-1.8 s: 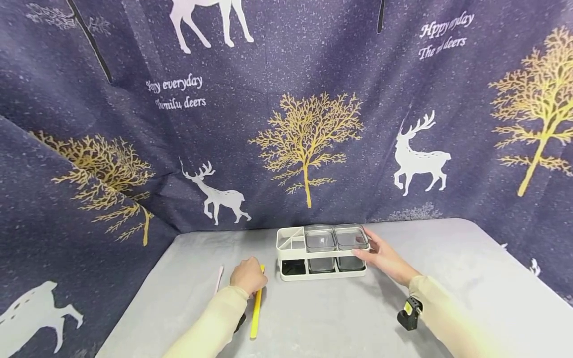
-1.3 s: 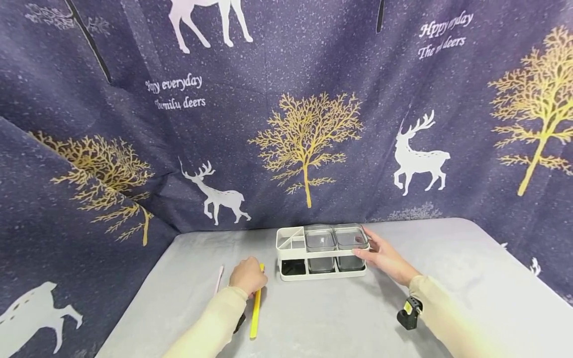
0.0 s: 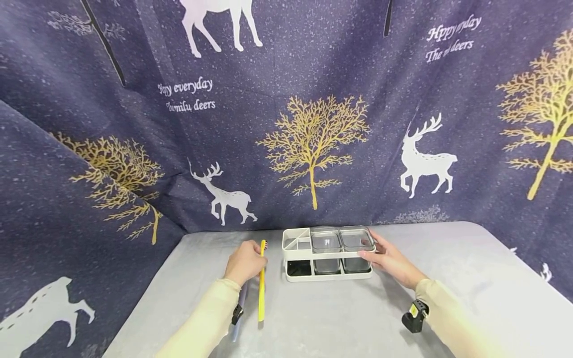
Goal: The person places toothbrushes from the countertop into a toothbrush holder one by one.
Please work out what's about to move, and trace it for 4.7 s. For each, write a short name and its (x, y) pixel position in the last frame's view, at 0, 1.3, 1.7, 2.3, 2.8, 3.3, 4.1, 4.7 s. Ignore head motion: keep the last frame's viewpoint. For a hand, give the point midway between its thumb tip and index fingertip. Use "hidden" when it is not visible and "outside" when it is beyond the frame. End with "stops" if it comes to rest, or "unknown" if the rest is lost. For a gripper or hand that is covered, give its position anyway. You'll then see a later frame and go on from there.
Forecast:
yellow toothbrush: (262, 281) (265, 247) (267, 239) (270, 228) (274, 224) (281, 217) (288, 217) (294, 224)
left hand: (262, 259) (257, 227) (258, 220) (261, 210) (264, 207) (271, 201) (278, 204) (287, 212)

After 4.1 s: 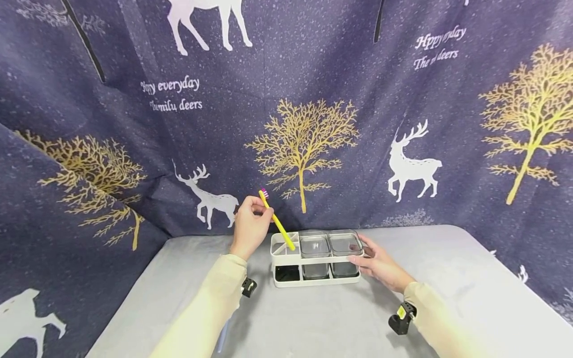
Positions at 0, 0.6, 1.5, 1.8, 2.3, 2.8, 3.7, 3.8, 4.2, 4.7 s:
yellow toothbrush: (277, 221) (283, 229) (289, 243) stops
light blue toothbrush: (227, 326) (227, 326) (227, 326) (227, 326) (227, 326) (227, 326) (227, 326) (227, 326) (227, 326) (234, 305)
left hand: (267, 208) (276, 216) (282, 231) (282, 234) (283, 236) (282, 233) (246, 236) (243, 242) (232, 263) (232, 282)

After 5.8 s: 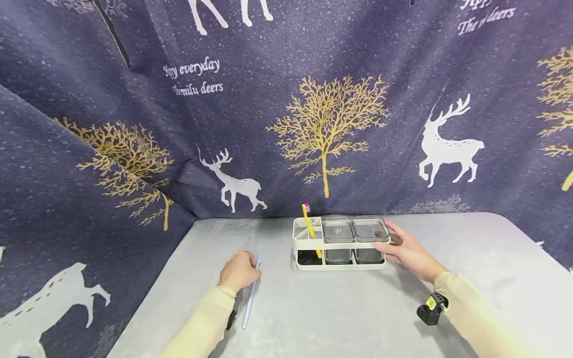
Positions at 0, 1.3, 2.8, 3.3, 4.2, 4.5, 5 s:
light blue toothbrush: (252, 292) (254, 281) (264, 261) (266, 254) (271, 237) (272, 232) (277, 224)
left hand: (255, 272) (257, 258) (262, 238) (261, 232) (261, 219) (261, 216) (263, 210)

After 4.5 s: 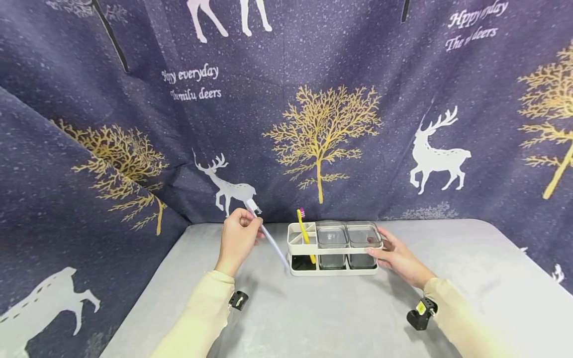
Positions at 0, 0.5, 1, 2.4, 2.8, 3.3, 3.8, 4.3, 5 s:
light blue toothbrush: (268, 236) (273, 229) (276, 219) (294, 221) (296, 224) (299, 228) (303, 231) (304, 235) (305, 237)
left hand: (256, 220) (259, 214) (262, 209) (285, 211) (288, 214) (291, 217) (295, 221) (298, 226) (299, 228)

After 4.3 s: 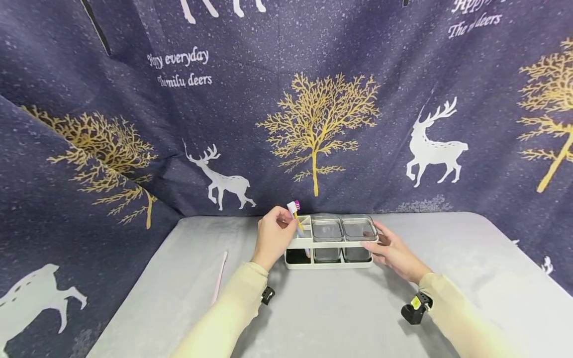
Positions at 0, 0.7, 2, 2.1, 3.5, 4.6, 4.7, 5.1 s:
left hand: (293, 220) (294, 222) (287, 221) (285, 221) (229, 233) (217, 265) stops

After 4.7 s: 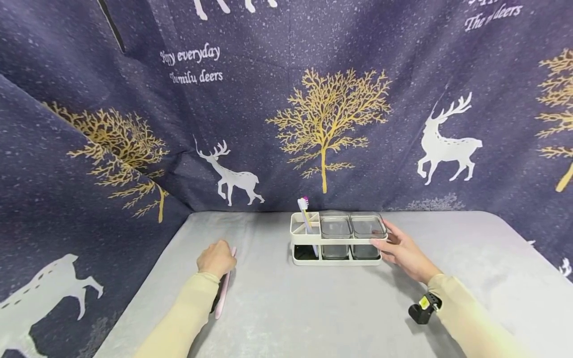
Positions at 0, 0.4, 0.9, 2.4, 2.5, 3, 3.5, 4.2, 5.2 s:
pale pink toothbrush: (226, 283) (225, 283) (225, 283) (247, 246) (249, 244) (254, 237) (258, 235) (268, 223) (283, 204)
left hand: (227, 260) (227, 262) (225, 263) (244, 221) (245, 218) (250, 213) (252, 210) (257, 200) (266, 189)

